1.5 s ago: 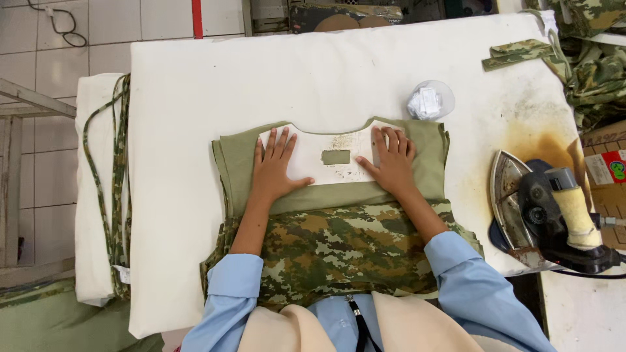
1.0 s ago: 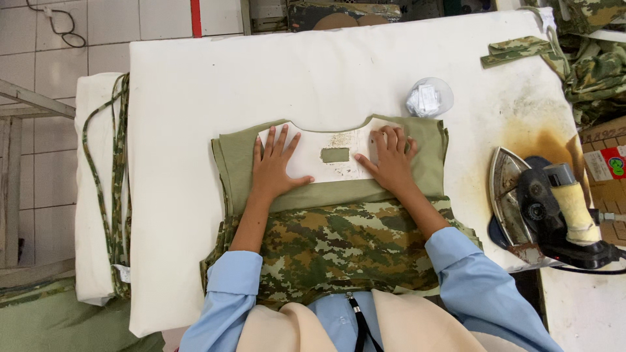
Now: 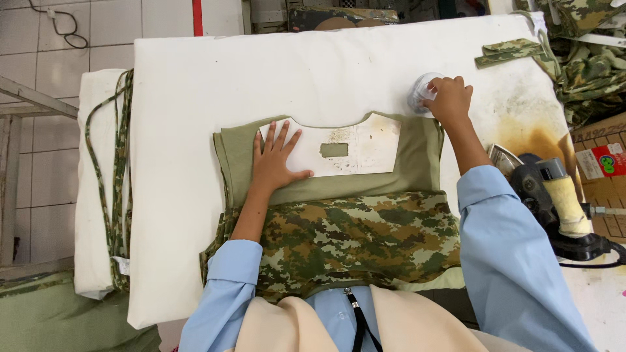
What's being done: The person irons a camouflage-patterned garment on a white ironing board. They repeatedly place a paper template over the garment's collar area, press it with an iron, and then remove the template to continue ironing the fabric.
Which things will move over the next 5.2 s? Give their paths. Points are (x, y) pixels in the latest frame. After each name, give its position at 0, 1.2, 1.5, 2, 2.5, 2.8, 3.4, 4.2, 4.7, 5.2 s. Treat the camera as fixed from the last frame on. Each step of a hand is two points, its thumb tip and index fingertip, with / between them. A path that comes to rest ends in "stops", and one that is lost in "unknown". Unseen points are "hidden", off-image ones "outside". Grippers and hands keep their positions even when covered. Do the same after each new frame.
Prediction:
steam iron: (543, 202) (543, 202) (543, 202) (543, 202) (543, 202) (543, 202) (543, 202) (543, 202) (543, 202) (527, 197)
small white size label: hidden (383, 131) (337, 150) stops
right hand: (424, 103)/(429, 91) (379, 132)/(382, 129) (335, 154)/(334, 145) (346, 167)/(335, 158) (348, 167)/(332, 157) (344, 168)/(330, 157) (347, 172)/(334, 157) (347, 172)/(335, 157) (517, 155)/(576, 135) (509, 166)/(543, 159)

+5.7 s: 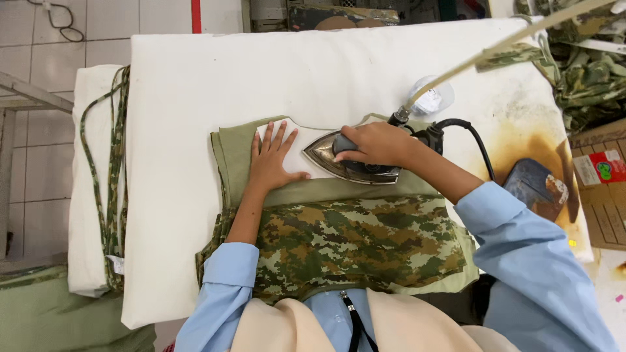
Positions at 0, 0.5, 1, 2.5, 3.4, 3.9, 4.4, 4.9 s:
white paper neckline template: (328, 154) (324, 154) (332, 152) (179, 162) (179, 162) (179, 162) (179, 162) (150, 159)
steam iron: (370, 154) (365, 154) (530, 194) (537, 202) stops
camouflage garment panel with olive reverse: (336, 242) (336, 242) (336, 242) (335, 243) (333, 191) stops
left hand: (311, 178)/(297, 131) (288, 155)/(291, 134) (283, 143)/(260, 121) (349, 255)/(353, 242) (249, 137)/(246, 130) (246, 132)/(238, 118) (229, 151)/(208, 138) (151, 167)/(127, 158)
right hand: (338, 156)/(348, 140) (338, 161)/(347, 139) (517, 161)/(541, 156) (372, 246)/(385, 250) (411, 130)/(411, 114) (370, 144)/(379, 125) (401, 144)/(424, 124) (376, 152)/(382, 133)

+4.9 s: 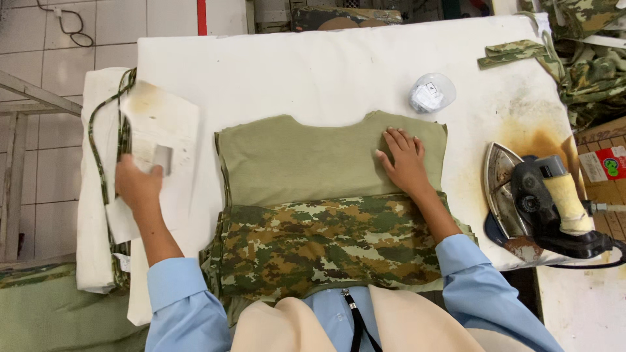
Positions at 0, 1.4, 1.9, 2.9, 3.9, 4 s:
white paper neckline template: (156, 161) (333, 153) stops
left hand: (158, 169)/(135, 161) (310, 178)/(293, 128) (309, 186)/(298, 136) (309, 186)/(298, 137) (310, 179)/(298, 137) (310, 179)/(298, 137)
right hand: (378, 152)/(384, 134) (366, 150)/(387, 127) stops

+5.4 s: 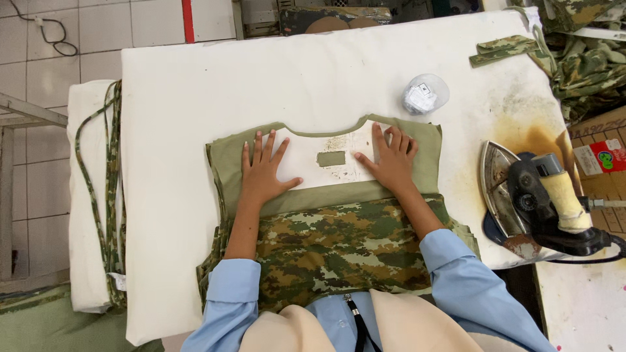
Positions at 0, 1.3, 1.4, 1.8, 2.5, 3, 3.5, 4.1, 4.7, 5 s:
small white size label: hidden hidden hidden (411, 100) (329, 155) (330, 159) stops
left hand: (303, 181)/(288, 140) (311, 186)/(303, 144) stops
right hand: (355, 156)/(375, 126) (427, 100)/(429, 93) (428, 96)/(430, 92) (406, 97)/(409, 91) (344, 165)/(329, 158) (345, 176)/(330, 163) (344, 176)/(327, 165) (346, 177)/(331, 166) (347, 176)/(333, 165) (461, 150)/(486, 128)

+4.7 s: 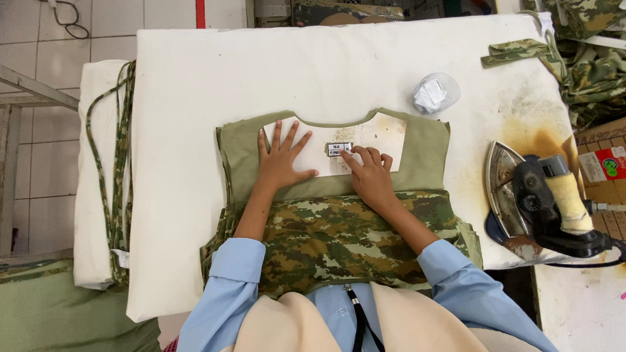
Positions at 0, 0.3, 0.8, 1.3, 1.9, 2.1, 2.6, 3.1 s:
white paper neckline template: (335, 151) (335, 150) (335, 151) (334, 151) (333, 151) (335, 151) (336, 150) (240, 149)
steam iron: (544, 202) (544, 202) (544, 203) (411, 154) (380, 153) (383, 151) (544, 195) (547, 206)
left hand: (318, 175)/(312, 133) (319, 173)/(310, 131) (320, 174)/(312, 132) (317, 175)/(309, 131) (299, 155)/(298, 132) (293, 148)/(279, 124) (280, 135)/(273, 120) (154, 206)/(147, 203)
right hand: (356, 166)/(342, 155) (471, 145)/(498, 124) (534, 170)/(559, 171) (389, 154)/(404, 127) (354, 157)/(364, 136) (361, 156)/(370, 134) (526, 163)/(562, 142) (550, 164)/(566, 172)

